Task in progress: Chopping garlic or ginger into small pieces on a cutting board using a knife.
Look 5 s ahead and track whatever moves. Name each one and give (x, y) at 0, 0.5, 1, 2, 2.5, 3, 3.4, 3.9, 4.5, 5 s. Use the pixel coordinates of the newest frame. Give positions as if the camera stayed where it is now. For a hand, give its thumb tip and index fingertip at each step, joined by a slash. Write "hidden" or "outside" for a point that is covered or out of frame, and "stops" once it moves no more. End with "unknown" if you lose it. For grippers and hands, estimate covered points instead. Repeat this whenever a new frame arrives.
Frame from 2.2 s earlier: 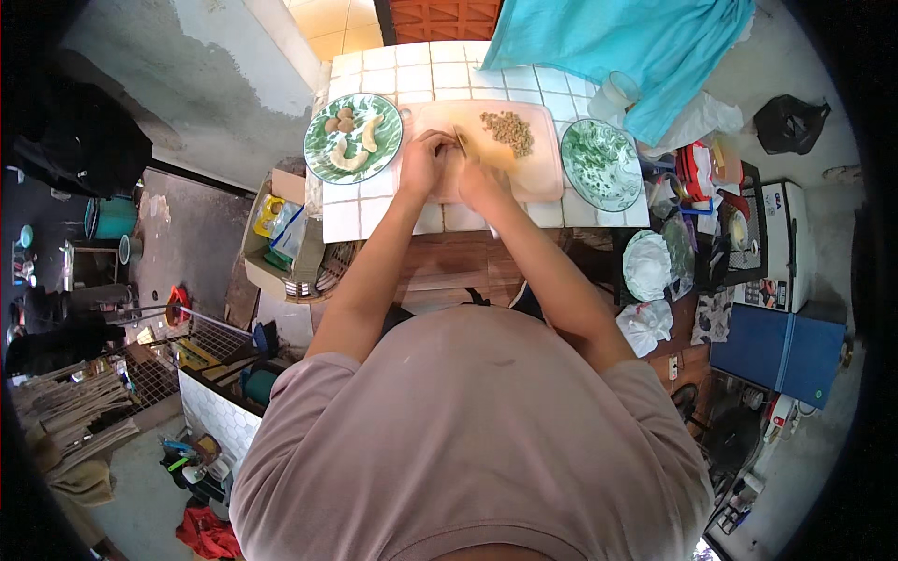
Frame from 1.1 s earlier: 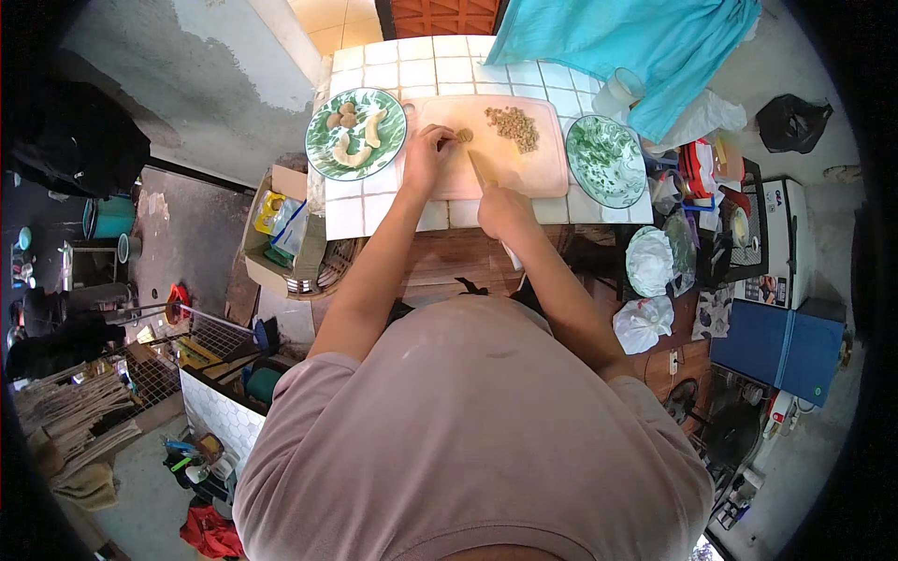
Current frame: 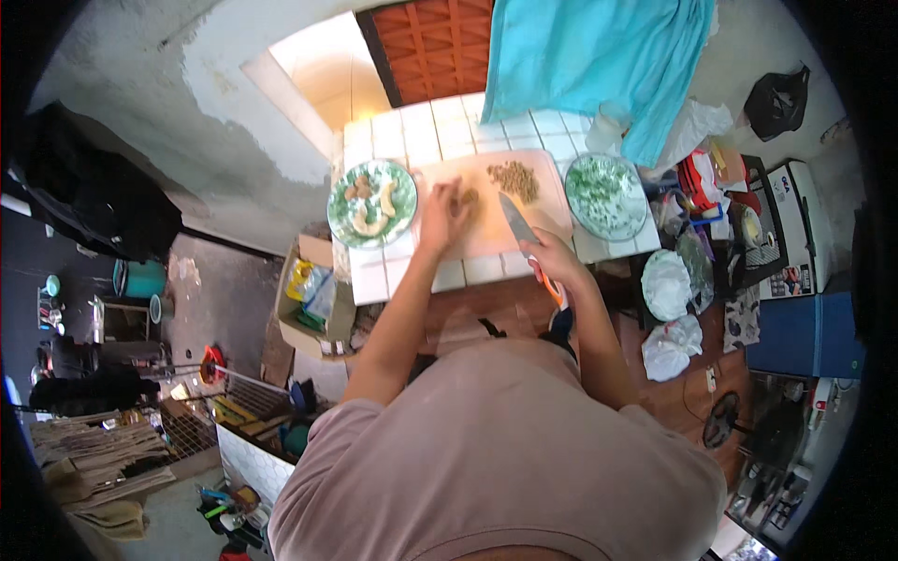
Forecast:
orange-handled kitchen knife: (528, 241) (510, 217) (511, 229) (508, 214) (491, 202) (499, 197) (507, 196) (507, 187) (508, 211) (491, 201)
small brown piece of ginger-like food: (467, 198) (460, 199) (457, 189) (453, 183) (453, 196) (453, 196) (453, 196) (479, 199) (472, 198) (467, 189)
left hand: (466, 203)/(461, 187) (471, 210)/(464, 202) (458, 207)/(455, 195) (450, 185)/(451, 178) (453, 213)/(453, 207) (453, 226)/(453, 218) (458, 232)/(457, 224) (482, 203)/(481, 197) (473, 207)/(472, 202) (470, 205)/(473, 198)
right hand: (522, 252)/(521, 254) (512, 217)/(503, 223) (516, 222)/(494, 234) (508, 209)/(497, 216) (500, 213)/(502, 205) (496, 202)/(497, 207) (506, 202)/(505, 208) (509, 194)/(507, 201) (517, 229)/(515, 209) (500, 218)/(507, 213)

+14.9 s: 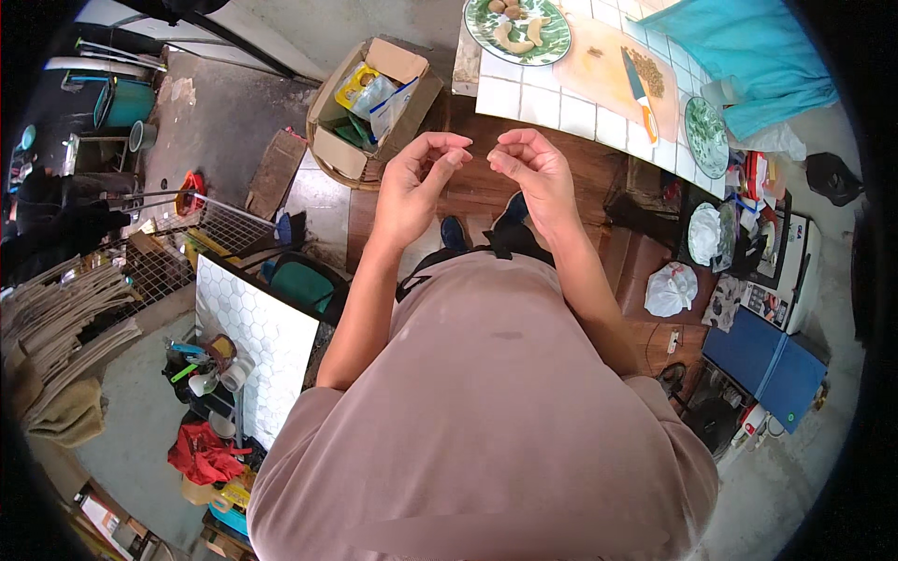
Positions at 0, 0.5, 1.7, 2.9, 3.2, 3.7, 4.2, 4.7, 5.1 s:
orange-handled kitchen knife: (640, 94) (640, 94) (639, 91) (624, 75) (641, 86) (644, 121) (684, 107) (643, 121) (633, 76)
small brown piece of ginger-like food: (595, 52) (595, 52) (595, 52) (596, 78) (606, 63) (600, 62) (597, 55) (598, 58) (606, 59)
left hand: (459, 154)/(465, 143) (515, 140)/(512, 138) (549, 110)/(543, 101) (595, 79)/(601, 75) (605, 68)/(609, 64) (581, 58)/(582, 51) (594, 61)/(594, 51) (592, 61)/(594, 56) (601, 65)/(604, 58)
right hand: (495, 157)/(501, 135) (522, 137)/(538, 125) (621, 113)/(619, 117) (621, 100)/(625, 99) (636, 109)/(641, 106) (640, 146)/(643, 139) (674, 137)/(681, 126) (637, 139)/(640, 137) (629, 94)/(633, 94)

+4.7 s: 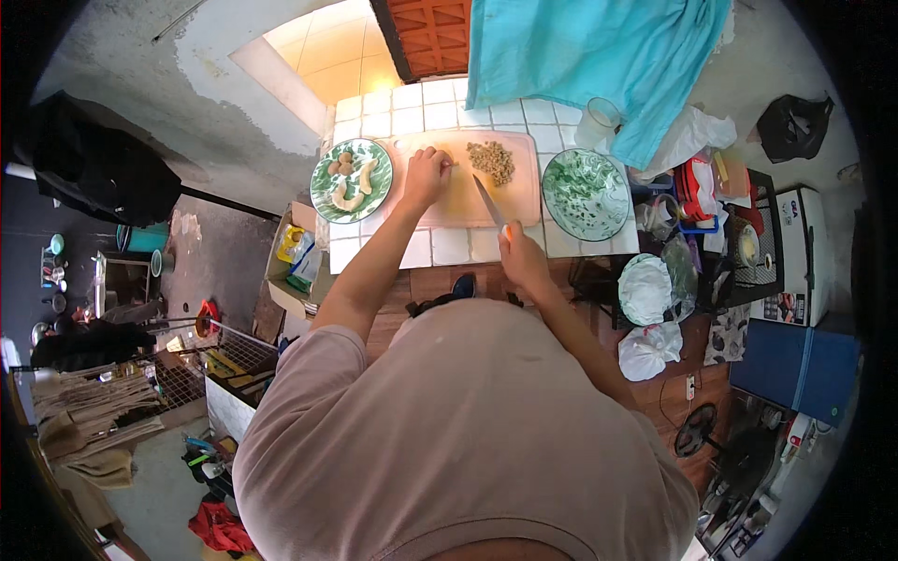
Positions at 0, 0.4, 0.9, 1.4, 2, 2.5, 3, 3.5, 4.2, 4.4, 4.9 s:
orange-handled kitchen knife: (497, 216) (475, 175) (465, 162) (466, 175) (467, 172) (464, 171) stops
right hand: (502, 235)/(509, 230) (480, 192)/(489, 187) (471, 181)/(478, 175) (473, 200)/(479, 196) (474, 191)/(481, 187) (471, 195)/(477, 190) (465, 200)/(474, 196) (466, 193)/(474, 191) (467, 184)/(475, 180) (466, 188)/(474, 185) (468, 193)/(475, 189)

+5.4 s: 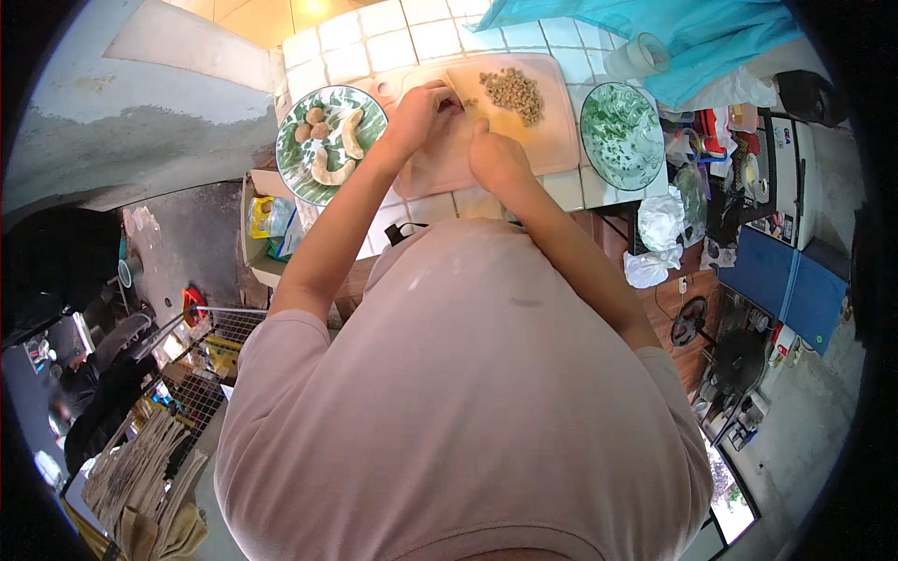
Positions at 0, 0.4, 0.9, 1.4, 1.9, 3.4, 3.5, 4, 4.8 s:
orange-handled kitchen knife: (470, 116) (471, 114) (464, 118) (524, 107) (491, 123) (468, 109) stops
left hand: (456, 113)/(460, 104) (449, 112)/(453, 106) (448, 113)/(451, 106) (468, 104)/(471, 99) (419, 123)/(415, 119) (456, 113)/(463, 104) stops
right hand: (480, 144)/(485, 137) (487, 135)/(492, 131) (476, 136)/(485, 135) (518, 135)/(524, 139) (494, 143)/(504, 143) (482, 136)/(488, 130) stops

